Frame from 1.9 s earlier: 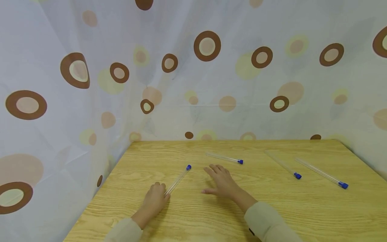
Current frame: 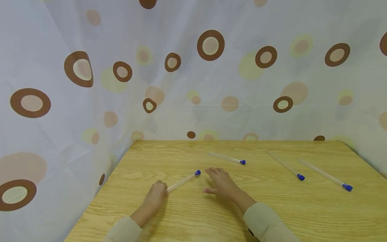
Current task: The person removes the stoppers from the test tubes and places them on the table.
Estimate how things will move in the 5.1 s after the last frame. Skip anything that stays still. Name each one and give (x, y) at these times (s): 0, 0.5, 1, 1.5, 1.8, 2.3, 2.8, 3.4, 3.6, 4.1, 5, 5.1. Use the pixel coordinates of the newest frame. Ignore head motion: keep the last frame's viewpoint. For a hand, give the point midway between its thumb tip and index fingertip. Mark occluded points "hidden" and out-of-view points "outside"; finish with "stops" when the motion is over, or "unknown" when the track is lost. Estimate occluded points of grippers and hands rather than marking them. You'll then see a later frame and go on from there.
clear test tube: (181, 183) (183, 182) (184, 182) (185, 181) (186, 181) (187, 182) (188, 183) (191, 181) (192, 181) (194, 180) (201, 179) (202, 180)
blue stopper: (198, 173) (201, 173) (203, 173) (205, 173) (206, 174) (208, 175) (209, 177) (213, 177) (214, 176) (217, 177) (224, 178) (225, 178)
left hand: (173, 190) (174, 188) (175, 187) (177, 186) (177, 186) (178, 186) (179, 185) (181, 182) (181, 181) (183, 180) (190, 178) (190, 179)
right hand: (209, 178) (209, 176) (209, 175) (207, 173) (207, 173) (210, 176) (212, 178) (214, 177) (216, 177) (218, 177) (225, 178) (226, 179)

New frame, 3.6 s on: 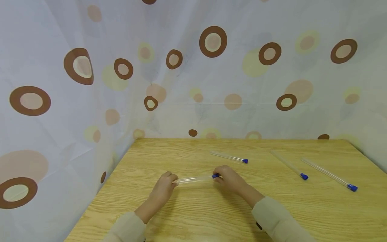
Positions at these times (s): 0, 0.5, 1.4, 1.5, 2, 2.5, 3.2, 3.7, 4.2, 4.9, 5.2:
clear test tube: (193, 179) (196, 179) (202, 178) (203, 179) (208, 179) (213, 180) (216, 180) (220, 179) (225, 178) (229, 179) (232, 179)
blue stopper: (216, 175) (219, 176) (225, 177) (227, 177) (231, 178) (236, 180) (240, 181) (244, 180) (248, 180) (253, 180) (256, 180)
left hand: (183, 180) (185, 179) (191, 177) (192, 178) (196, 178) (199, 178) (203, 178) (206, 177) (211, 176) (215, 176) (217, 176)
right hand: (218, 176) (220, 177) (227, 178) (228, 178) (232, 179) (236, 180) (239, 181) (244, 180) (248, 180) (253, 180) (255, 180)

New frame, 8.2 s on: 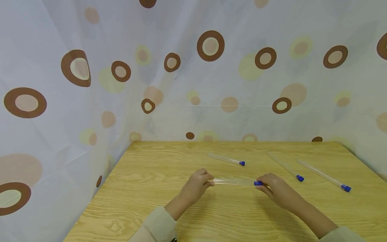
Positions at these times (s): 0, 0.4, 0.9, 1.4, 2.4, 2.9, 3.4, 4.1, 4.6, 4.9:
clear test tube: (233, 182) (233, 183) (233, 183) (232, 183) (231, 184) (232, 183) (231, 183) (229, 181) (227, 181) (225, 181)

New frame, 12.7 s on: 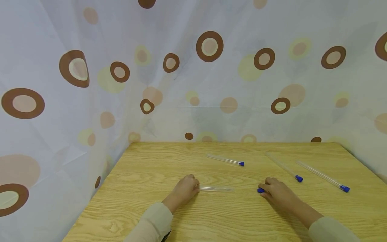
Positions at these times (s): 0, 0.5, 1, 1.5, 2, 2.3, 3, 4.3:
left hand: (203, 187) (203, 186) (204, 186) (204, 178) (207, 173) (207, 173) (210, 173) (211, 164)
right hand: (261, 188) (261, 187) (261, 187) (260, 179) (256, 175) (255, 174) (252, 171) (247, 164)

